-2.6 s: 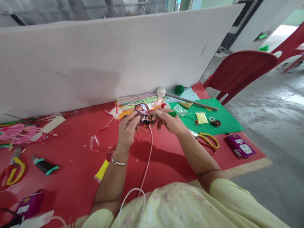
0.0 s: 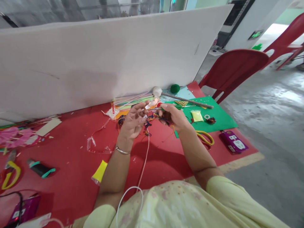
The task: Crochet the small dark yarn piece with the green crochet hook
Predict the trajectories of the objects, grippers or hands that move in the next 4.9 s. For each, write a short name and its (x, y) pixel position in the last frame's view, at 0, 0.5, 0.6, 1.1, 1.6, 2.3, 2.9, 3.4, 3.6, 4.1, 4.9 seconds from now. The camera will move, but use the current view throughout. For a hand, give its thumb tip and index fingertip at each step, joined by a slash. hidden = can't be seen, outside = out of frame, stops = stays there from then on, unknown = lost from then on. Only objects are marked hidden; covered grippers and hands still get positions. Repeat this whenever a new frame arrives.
green crochet hook: (164, 108) (176, 105) (176, 105) (176, 108) (172, 109) (172, 109) (170, 109) (169, 111) stops
small dark yarn crochet piece: (161, 117) (168, 113) (169, 113) (158, 116) (153, 115) (150, 116) (147, 117) stops
left hand: (147, 120)/(144, 106) (105, 131)/(130, 130) (138, 129)/(144, 132) (147, 112)/(147, 103) (149, 115)/(140, 98) (146, 114)/(131, 96) (142, 112)/(128, 98) (143, 112)/(127, 98) (143, 112)/(127, 99) stops
right hand: (160, 104)/(162, 113) (166, 100)/(166, 108) (167, 99)/(167, 107) (160, 104)/(160, 113) (157, 106)/(155, 114) (158, 105)/(157, 112) (157, 105)/(156, 114) (157, 107)/(154, 114) stops

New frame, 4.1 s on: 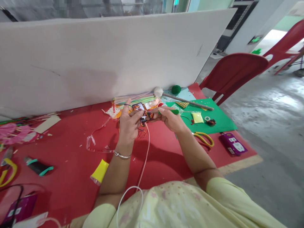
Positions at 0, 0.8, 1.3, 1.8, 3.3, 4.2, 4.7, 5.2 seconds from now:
green crochet hook: (172, 111) (171, 112) (170, 114) (169, 117) (167, 121) stops
right hand: (159, 108)/(154, 115) (158, 108)/(154, 115) (157, 109)/(152, 116) (155, 112)/(151, 120) (154, 114)/(150, 121) (154, 113)/(150, 121) (153, 112)/(151, 121) (152, 114)/(150, 123)

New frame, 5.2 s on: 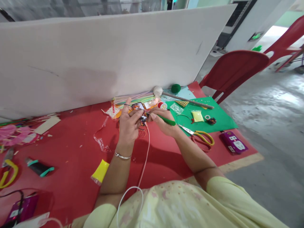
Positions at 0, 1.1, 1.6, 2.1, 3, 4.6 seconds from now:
left hand: (144, 110)/(131, 97) (141, 109)/(123, 94) (142, 108)/(123, 95) (140, 107)/(125, 95) (141, 110)/(125, 95) (149, 113)/(136, 93)
right hand: (151, 114)/(150, 123) (149, 116)/(150, 124) (149, 116)/(147, 124) (149, 116)/(147, 123) (153, 110)/(149, 119) (157, 110)/(156, 119)

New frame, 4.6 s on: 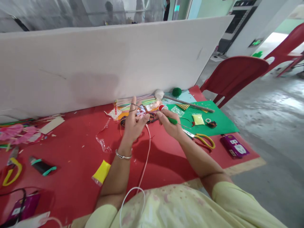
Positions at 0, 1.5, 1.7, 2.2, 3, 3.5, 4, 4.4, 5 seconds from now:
green crochet hook: (170, 120) (160, 120) (160, 119) (162, 123) (169, 135) (169, 136) (177, 131) (166, 135) (165, 123)
small dark yarn crochet piece: (152, 117) (146, 118) (146, 119) (144, 125) (145, 139) (141, 139) (142, 141) (145, 131) (148, 143)
left hand: (150, 114)/(138, 96) (148, 114)/(130, 98) (147, 115)/(130, 98) (150, 120)/(129, 100) (149, 134)/(142, 110) (146, 133)/(142, 112) (149, 137)/(148, 116) (152, 127)/(134, 106) (151, 139)/(147, 118)
right hand: (158, 112)/(157, 120) (149, 121)/(149, 117) (151, 119)/(150, 115) (150, 120)/(149, 125) (157, 141)/(150, 130) (158, 138)/(152, 131) (161, 136)/(155, 138) (154, 131)/(152, 130) (158, 126)/(156, 130)

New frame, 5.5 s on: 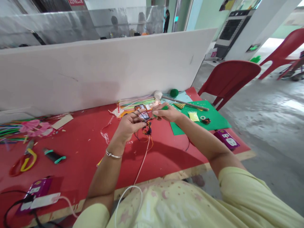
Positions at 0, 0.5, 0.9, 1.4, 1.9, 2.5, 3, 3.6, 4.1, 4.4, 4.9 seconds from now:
green crochet hook: (163, 110) (163, 110) (162, 125) (159, 126) (158, 125) (156, 124) (164, 121) (166, 122) (167, 126) (165, 125) (162, 126)
small dark yarn crochet piece: (147, 129) (146, 130) (145, 123) (142, 129) (145, 135) (145, 121) (143, 129) (144, 130) (144, 131) (147, 124) (148, 122)
left hand: (149, 124)/(147, 110) (148, 125)/(147, 111) (145, 120)/(141, 108) (145, 123)/(144, 112) (148, 131)/(151, 121) (147, 119)/(145, 113) (144, 127)/(147, 119) (148, 124)/(148, 118) (147, 126)/(148, 118) (151, 121)/(147, 117) (151, 119)/(145, 107)
right hand: (153, 113)/(155, 118) (153, 116)/(156, 120) (150, 122)/(152, 124) (148, 126)/(145, 122) unknown

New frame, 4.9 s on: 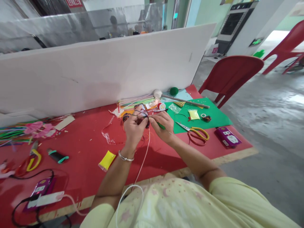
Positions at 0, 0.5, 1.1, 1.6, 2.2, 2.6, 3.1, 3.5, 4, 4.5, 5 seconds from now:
green crochet hook: (160, 125) (159, 127) (156, 127) (160, 124) (162, 125) (169, 122) (164, 119) (163, 121) (161, 119) (160, 120) (163, 120)
small dark yarn crochet piece: (146, 121) (147, 122) (146, 119) (145, 126) (143, 127) (143, 130) (146, 128) (147, 127) (149, 126) (150, 120) (147, 130)
left hand: (150, 118)/(143, 106) (149, 117)/(140, 104) (150, 117)/(143, 105) (146, 122)/(145, 110) (145, 122)/(145, 112) (145, 125)/(147, 117) (148, 124)/(149, 115) (150, 123)/(150, 117) (151, 121)/(150, 113) (151, 116)/(148, 111) (147, 123)/(149, 115)
right hand: (151, 120)/(148, 119) (151, 122)/(148, 119) (148, 121)/(147, 117) (151, 125)/(148, 120) (153, 127)/(148, 121) (157, 125)/(152, 122) (159, 115)/(154, 121) (159, 116)/(156, 121) (158, 113)/(154, 118) (157, 112)/(151, 116) (154, 120)/(151, 118)

